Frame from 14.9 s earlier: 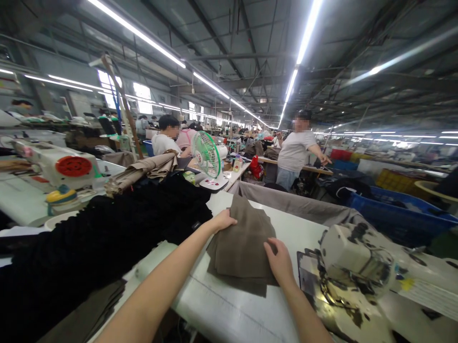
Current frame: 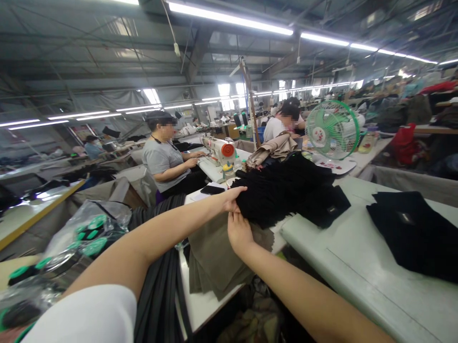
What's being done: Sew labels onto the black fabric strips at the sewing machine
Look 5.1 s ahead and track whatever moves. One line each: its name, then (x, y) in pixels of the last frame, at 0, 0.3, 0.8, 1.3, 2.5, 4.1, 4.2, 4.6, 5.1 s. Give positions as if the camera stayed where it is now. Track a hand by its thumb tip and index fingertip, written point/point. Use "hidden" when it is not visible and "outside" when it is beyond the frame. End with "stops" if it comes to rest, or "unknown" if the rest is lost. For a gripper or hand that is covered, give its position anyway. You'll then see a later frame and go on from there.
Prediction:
stack of black fabric pieces: (417, 233) (417, 233) (417, 233) (417, 233) (421, 223) outside outside outside outside
left hand: (247, 190)/(250, 195) (245, 192)/(249, 197) (229, 201)/(236, 208) (222, 227)/(222, 218) (437, 202)/(415, 212) outside outside outside outside

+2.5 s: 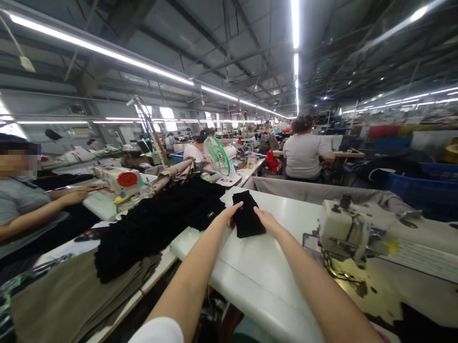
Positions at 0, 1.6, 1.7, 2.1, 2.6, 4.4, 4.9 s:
stack of black fabric pieces: (247, 214) (241, 258) (238, 259) (237, 259) (239, 261) hidden hidden
left hand: (247, 201)/(244, 208) (228, 250)/(233, 235) (229, 252)/(231, 234) (226, 250)/(230, 236) (228, 252)/(232, 240) unknown

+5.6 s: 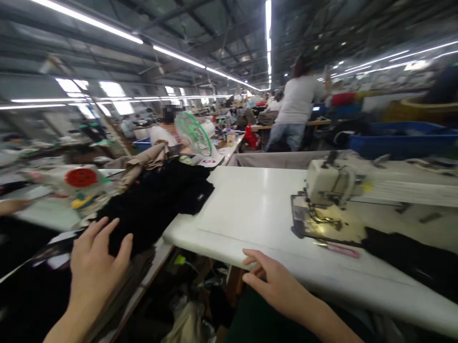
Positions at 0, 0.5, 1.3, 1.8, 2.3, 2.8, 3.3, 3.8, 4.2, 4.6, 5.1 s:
pink thread snips: (340, 250) (340, 250) (406, 272) outside outside (444, 340) (351, 298) (345, 298) (341, 297) (337, 293) (336, 291)
black fabric strip with label: (414, 259) (414, 259) (414, 259) (414, 256) (431, 251) (354, 246) (303, 253) (302, 247) (301, 244) stops
left hand: (131, 235)/(121, 215) (328, 263)/(345, 260) outside outside outside (360, 210)/(348, 202) (315, 216)/(311, 219) (312, 214)/(311, 217) (309, 214)/(312, 215) (309, 212)/(313, 213) (308, 212)/(313, 211)
right hand: (247, 277)/(240, 254) (447, 270)/(435, 262) (441, 275)/(399, 276) outside outside (398, 277)/(384, 275) (332, 280)/(323, 274) (332, 276)/(323, 267) (342, 275)/(322, 261) (343, 274)/(324, 263) (346, 278)/(325, 265)

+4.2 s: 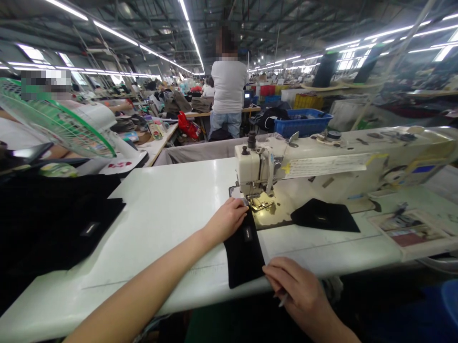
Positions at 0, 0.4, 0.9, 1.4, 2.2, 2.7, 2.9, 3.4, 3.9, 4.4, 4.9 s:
pink thread snips: (283, 299) (279, 295) (278, 293) (276, 287) (277, 288) (270, 261) (268, 252) (261, 234) (261, 229) (272, 235) (334, 226)
black fabric strip with label: (244, 249) (244, 246) (244, 246) (244, 244) (242, 229) (240, 217) (240, 212) (237, 201) (233, 192) (229, 185) (230, 185)
left hand: (246, 214)/(250, 213) (246, 211)/(250, 210) (245, 211)/(250, 208) (243, 212)/(249, 208) (253, 281)/(264, 267) (253, 259)/(260, 249) (253, 251)/(259, 242) (249, 233)/(255, 228) (247, 219)/(252, 216) (245, 210)/(250, 209) (245, 210)/(250, 207)
right hand: (281, 278)/(261, 272) (281, 277)/(263, 274) (285, 280)/(264, 276) (280, 277)/(268, 279) (277, 275)/(264, 270) (270, 252)/(262, 251) (268, 244)/(261, 245) (262, 229)/(259, 232) (260, 224)/(254, 222) (274, 231)/(264, 227) (324, 219)/(315, 213)

